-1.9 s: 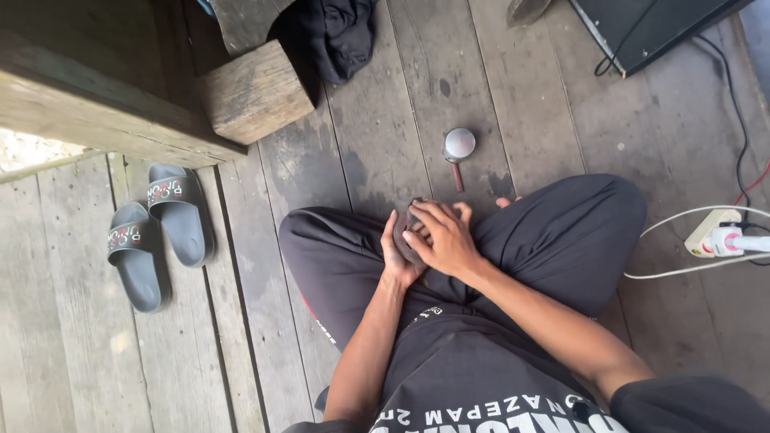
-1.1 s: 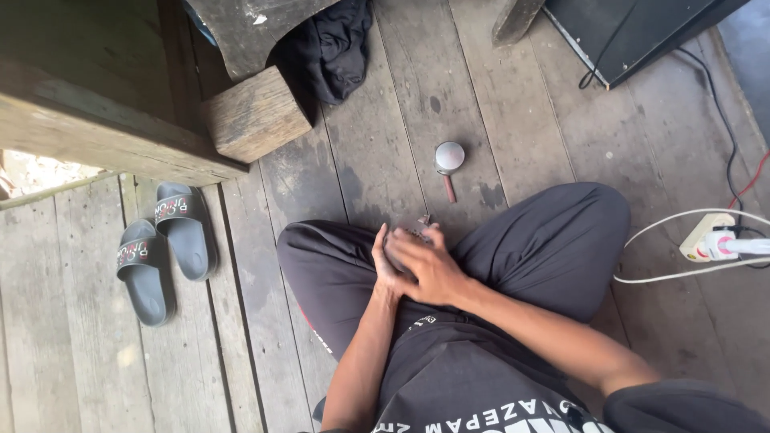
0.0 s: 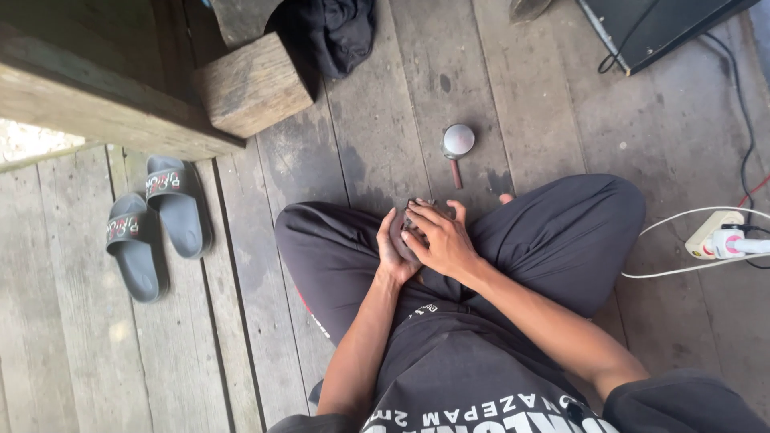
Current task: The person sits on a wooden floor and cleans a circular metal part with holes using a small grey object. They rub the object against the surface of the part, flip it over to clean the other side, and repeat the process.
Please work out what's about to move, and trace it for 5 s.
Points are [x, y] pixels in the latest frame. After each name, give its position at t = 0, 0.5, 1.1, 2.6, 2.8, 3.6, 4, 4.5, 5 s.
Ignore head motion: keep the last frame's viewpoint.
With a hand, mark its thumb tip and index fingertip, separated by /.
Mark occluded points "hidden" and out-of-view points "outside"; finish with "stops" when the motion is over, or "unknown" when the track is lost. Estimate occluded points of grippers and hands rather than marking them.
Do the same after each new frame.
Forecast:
left hand: [392, 197]/[419, 212] [395, 200]/[426, 207] [395, 195]/[433, 204] [395, 200]/[426, 206] [390, 211]/[434, 210] [393, 205]/[421, 202] stops
right hand: [406, 234]/[405, 212] [408, 245]/[400, 232] [406, 245]/[394, 242] [402, 250]/[394, 235] [394, 260]/[389, 241] [393, 267]/[394, 244] [396, 249]/[402, 224] stops

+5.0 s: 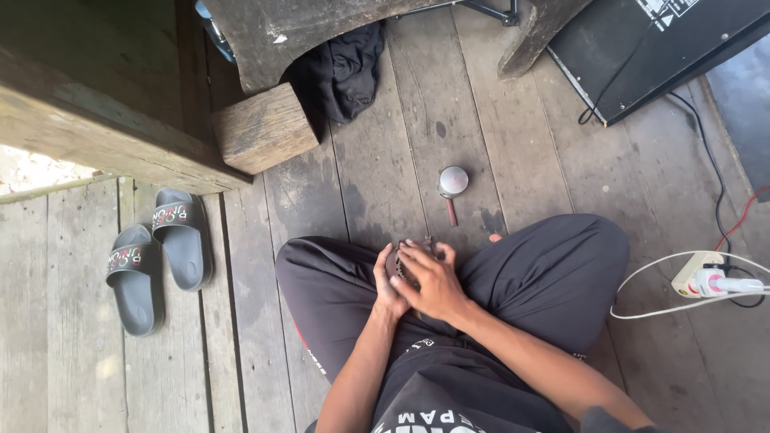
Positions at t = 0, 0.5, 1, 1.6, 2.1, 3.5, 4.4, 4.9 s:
round metal ring plate with holes: [413, 268] [412, 272] [417, 275] [428, 282] [417, 280] [430, 331] [435, 289] [431, 213]
small grey sandpaper piece: hidden hidden [408, 263] [438, 249] [449, 247] hidden hidden hidden
left hand: [387, 233]/[416, 241] [388, 238]/[420, 244] [395, 240]/[424, 252] [410, 239]/[446, 262] [397, 237]/[426, 263] [403, 279]/[436, 293] [402, 249]/[438, 260] [411, 185]/[442, 188]
right hand: [391, 280]/[396, 254] [390, 288]/[397, 257] [404, 274]/[398, 259] [431, 257]/[438, 266] [440, 246]/[439, 250] [391, 394]/[406, 311] [407, 367]/[415, 247] [419, 229]/[435, 178]

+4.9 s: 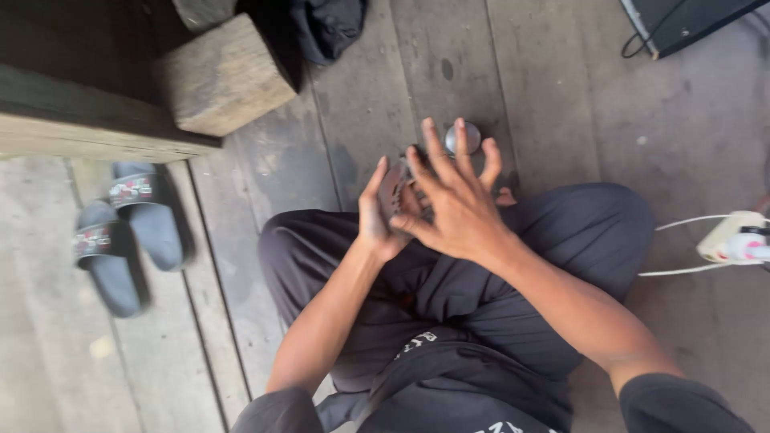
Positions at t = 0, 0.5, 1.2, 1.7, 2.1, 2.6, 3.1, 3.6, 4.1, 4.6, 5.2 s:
round metal ring plate with holes: [409, 192] [374, 179] [389, 209] [390, 205] [392, 202] [393, 200] [390, 207] [391, 210] [387, 200] stops
small grey sandpaper piece: hidden hidden hidden hidden hidden hidden [384, 182] [425, 157] [415, 158] [353, 190] hidden
left hand: [383, 163]/[422, 161] [338, 141]/[386, 147] [356, 179]/[390, 188] [352, 160]/[407, 164] [353, 176]/[391, 182] [358, 174]/[398, 172] [355, 174]/[391, 181] [348, 177]/[413, 169] [342, 175]/[400, 158] [338, 176]/[388, 155] [340, 171]/[393, 157]
right hand: [392, 220]/[410, 152] [350, 212]/[367, 146] [365, 245]/[381, 177] [362, 257]/[369, 194] [370, 229]/[386, 170] [363, 235]/[376, 172] [391, 194]/[383, 176] [438, 159]/[433, 159] [423, 169]/[430, 155] [362, 237]/[353, 203] [360, 248]/[363, 186]

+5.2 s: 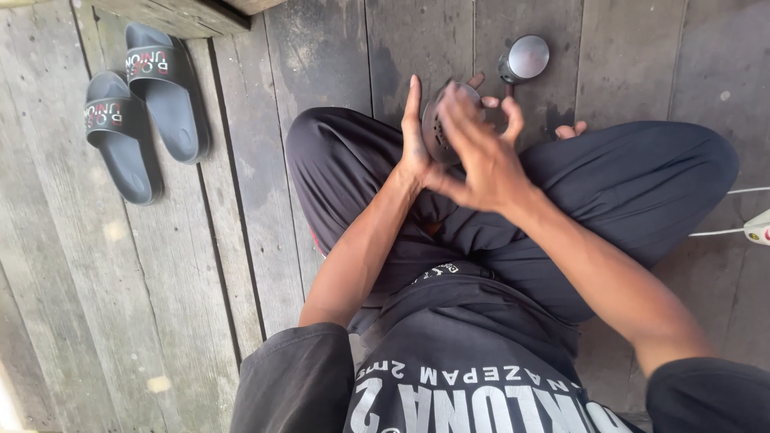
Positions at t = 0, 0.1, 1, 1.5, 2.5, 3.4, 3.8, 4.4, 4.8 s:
left hand: [412, 81]/[479, 77] [413, 80]/[480, 74] [408, 74]/[479, 79] [417, 81]/[489, 79] [422, 68]/[460, 101] [404, 59]/[468, 74] [408, 62]/[469, 80] [409, 49]/[465, 74] [412, 54]/[465, 84]
right hand: [425, 175]/[441, 103] [422, 205]/[433, 115] [424, 175]/[442, 107] [413, 211]/[424, 133] [425, 206]/[426, 125] [425, 192]/[422, 126] [425, 185]/[430, 107] [420, 199]/[415, 124] [424, 194]/[447, 94]

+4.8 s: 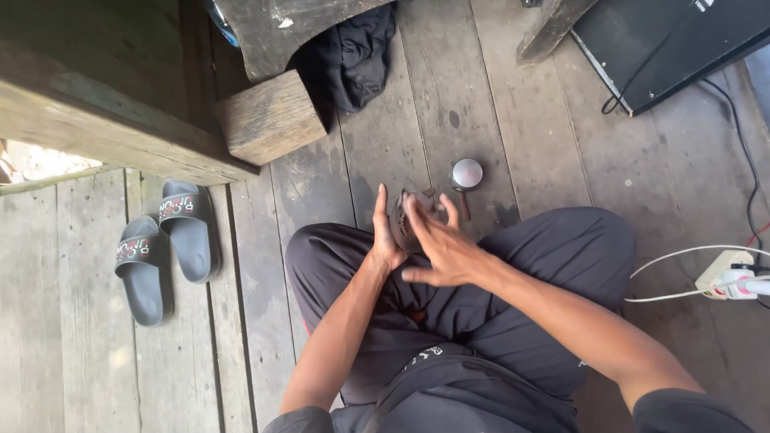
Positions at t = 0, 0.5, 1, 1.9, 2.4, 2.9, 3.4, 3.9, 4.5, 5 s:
right hand: [401, 278]/[408, 202] [403, 277]/[406, 199] [404, 263]/[394, 208] [398, 263]/[390, 205] [398, 268]/[387, 215] [395, 278]/[385, 215] [395, 272]/[388, 211] [396, 277]/[384, 216] [397, 286]/[386, 225] [394, 276]/[387, 214]

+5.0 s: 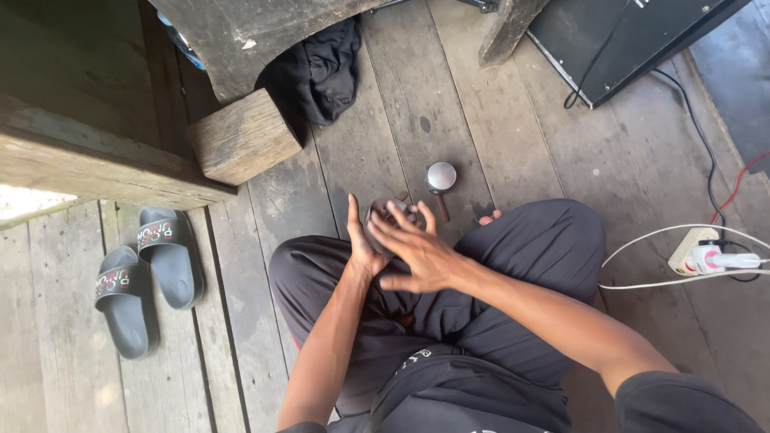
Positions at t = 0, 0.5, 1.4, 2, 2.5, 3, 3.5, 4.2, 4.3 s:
small grey sandpaper piece: hidden hidden [381, 217] [379, 217] [384, 209] [389, 200] [382, 229] [391, 207] [393, 204]
left hand: [349, 188]/[395, 202] [344, 193]/[398, 195] [354, 202]/[403, 207] [356, 204]/[397, 200] [349, 203]/[407, 202] [366, 202]/[405, 199] [360, 198]/[409, 199] [353, 200]/[403, 207] [359, 205]/[401, 206]
right hand: [380, 285]/[368, 226] [379, 281]/[370, 223] [379, 279]/[375, 225] [375, 271]/[378, 222] [379, 292]/[383, 238] [378, 247]/[386, 205] [375, 293]/[380, 237] [373, 282]/[381, 230] [377, 252]/[390, 208]

